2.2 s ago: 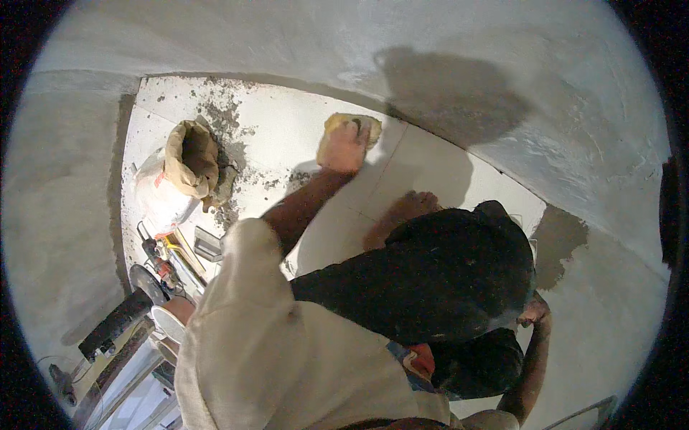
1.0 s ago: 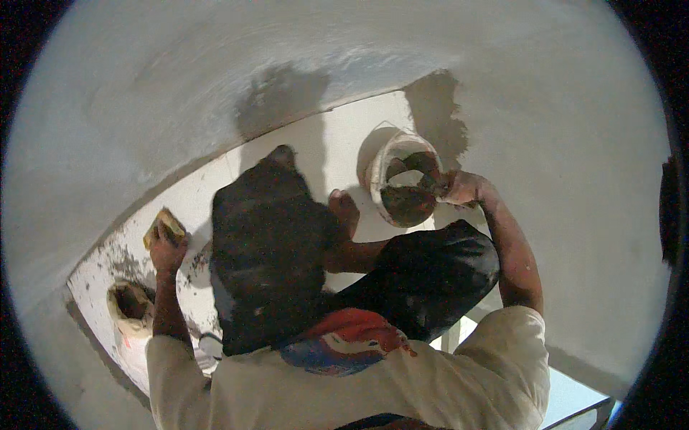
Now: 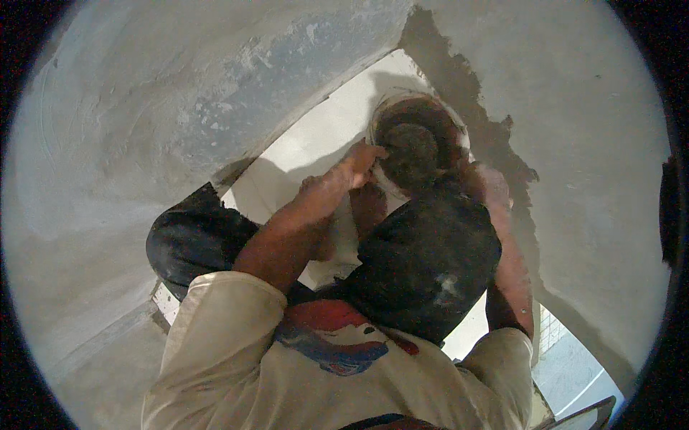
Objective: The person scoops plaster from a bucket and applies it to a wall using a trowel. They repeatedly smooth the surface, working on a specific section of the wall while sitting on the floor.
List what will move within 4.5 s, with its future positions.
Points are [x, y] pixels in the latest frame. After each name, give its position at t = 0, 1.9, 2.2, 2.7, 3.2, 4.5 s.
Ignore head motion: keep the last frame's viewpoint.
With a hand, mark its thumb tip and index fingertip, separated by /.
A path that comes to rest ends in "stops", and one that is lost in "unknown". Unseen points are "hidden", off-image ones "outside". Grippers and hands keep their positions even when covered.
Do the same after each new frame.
white plaster bucket: [417, 143] [324, 151] [318, 155] stops
wooden-handled trowel: hidden [372, 122] [393, 87] [364, 80] [372, 77] [388, 64]
left hand: [388, 148]/[388, 148] [307, 184]/[308, 177] [294, 188]/[301, 180] [281, 207]/[283, 191] [173, 191]/[176, 187] [178, 231]/[182, 234]
right hand: [464, 174]/[468, 173] [391, 153]/[392, 147] [381, 107]/[383, 108] [353, 85]/[357, 85] [349, 87]/[351, 86] [372, 71]/[374, 69]

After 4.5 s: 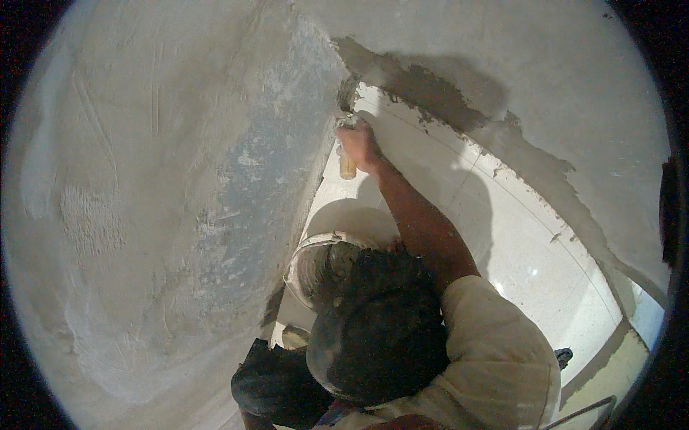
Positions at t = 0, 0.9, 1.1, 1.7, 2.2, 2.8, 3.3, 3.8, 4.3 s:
wooden-handled trowel: [347, 120] [336, 134] [342, 128] [330, 132] [331, 125] [341, 120] [338, 126] [335, 133] [341, 136]
left hand: [254, 364]/[258, 362] [255, 373]/[260, 372] stops
right hand: [337, 139]/[337, 135] [326, 156]/[329, 155] [332, 148]/[337, 146] [320, 148]/[324, 143] [323, 148]/[326, 147] [335, 148]/[338, 141] [329, 141]/[330, 143] [325, 160]/[331, 148] [332, 166]/[332, 158]

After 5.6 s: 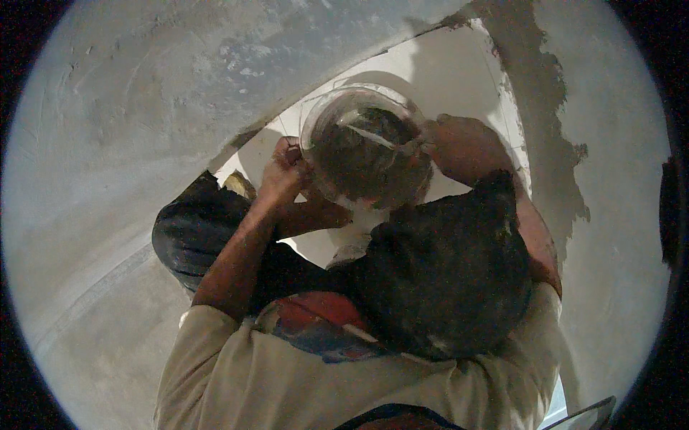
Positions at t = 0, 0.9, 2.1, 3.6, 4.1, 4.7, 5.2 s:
white plaster bucket: [366, 148] [383, 148] [329, 143] stops
wooden-handled trowel: [390, 142] [388, 174] [370, 49] [403, 40] [412, 44] [398, 37] [392, 44]
left hand: [310, 161]/[304, 146] [335, 170]/[327, 153] [131, 235]/[125, 224] [126, 234]/[129, 221] [126, 239]/[127, 224] [125, 235]/[129, 220] [126, 234]/[130, 219]
right hand: [430, 150]/[432, 137] [413, 187]/[416, 188] [355, 74]/[357, 61] [379, 60]/[386, 53] [387, 52]/[390, 50] [371, 45]/[395, 36] [363, 60]/[371, 53]

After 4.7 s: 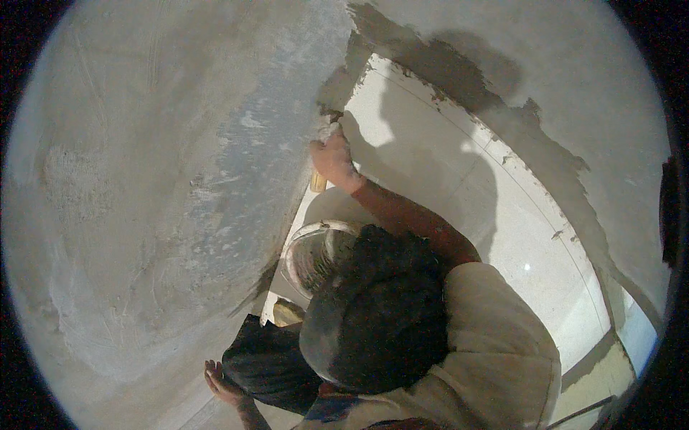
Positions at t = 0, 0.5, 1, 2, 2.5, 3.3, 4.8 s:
wooden-handled trowel: [327, 127] [330, 134] [344, 115] [348, 101] [337, 109] [339, 100] [415, 149]
left hand: [207, 373]/[207, 361] [208, 372]/[208, 361] [206, 368]/[207, 356] [208, 372]/[207, 360] [209, 373]/[208, 362] [210, 376]/[208, 364] [284, 333]/[303, 315]
right hand: [312, 150]/[324, 128] [318, 164]/[320, 153] [333, 143]/[334, 132] [346, 126]/[342, 118] [328, 140]/[329, 124] [327, 122]/[330, 120] [427, 179]/[433, 168]

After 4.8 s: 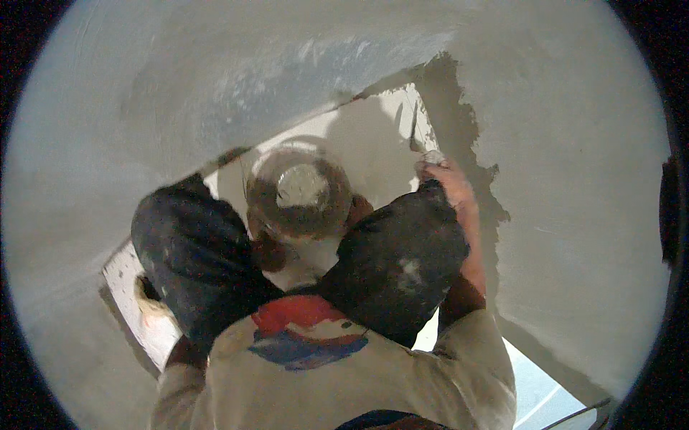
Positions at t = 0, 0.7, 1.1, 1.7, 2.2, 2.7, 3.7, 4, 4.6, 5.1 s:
white plaster bucket: [299, 193] [299, 193] [299, 193] [299, 193] [305, 195] [293, 201] [271, 213] stops
wooden-handled trowel: [421, 145] [382, 153] [331, 169] [364, 150] [327, 176] [309, 198] [384, 105] [384, 92] [388, 93] [380, 95]
left hand: [222, 224]/[245, 218] [259, 200]/[251, 198] [230, 227]/[229, 224] [189, 252]/[190, 238] [257, 187]/[267, 177] [256, 191]/[259, 179] [214, 232]/[230, 219] [215, 233]/[231, 223] stops
right hand: [420, 164]/[419, 164] [415, 160]/[402, 145] [372, 152]/[369, 146] [390, 173]/[390, 165] [362, 170]/[356, 161] [324, 190]/[320, 183] [401, 119]/[411, 112] [400, 100]/[408, 93] [409, 106]/[416, 97] [399, 107]/[405, 102]

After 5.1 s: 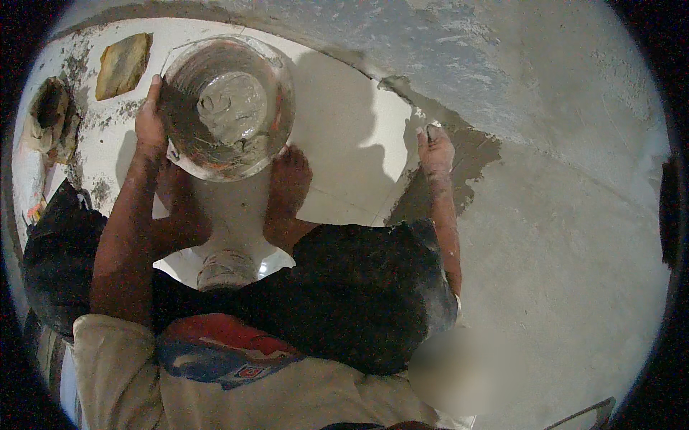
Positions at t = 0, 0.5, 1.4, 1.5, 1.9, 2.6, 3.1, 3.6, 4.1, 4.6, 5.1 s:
white plaster bucket: [227, 107] [228, 107] [228, 108] [227, 108] [227, 108] [220, 110] [221, 107] [202, 103] [186, 94] stops
wooden-handled trowel: [415, 106] [407, 102] [428, 109] [417, 107] [421, 104] [413, 106] [418, 110] [376, 105] [367, 82] [347, 78] [360, 77]
left hand: [152, 81]/[169, 87] [157, 90]/[163, 80] [153, 85]/[165, 84] [153, 84]/[166, 83] [152, 82]/[166, 86] [149, 82]/[166, 87] [152, 82]/[174, 84] [137, 93]/[152, 93] [128, 96]/[135, 93] [123, 93]/[139, 92] [124, 96]/[133, 96]
right hand: [419, 131]/[425, 132] [408, 120]/[420, 128] [431, 125]/[439, 133] [424, 124]/[435, 134] [426, 116]/[433, 113] [416, 121]/[426, 126] [410, 144]/[415, 143] [362, 102]/[359, 103] [372, 77]/[366, 81] [352, 72]/[343, 77] [370, 70]/[361, 71]

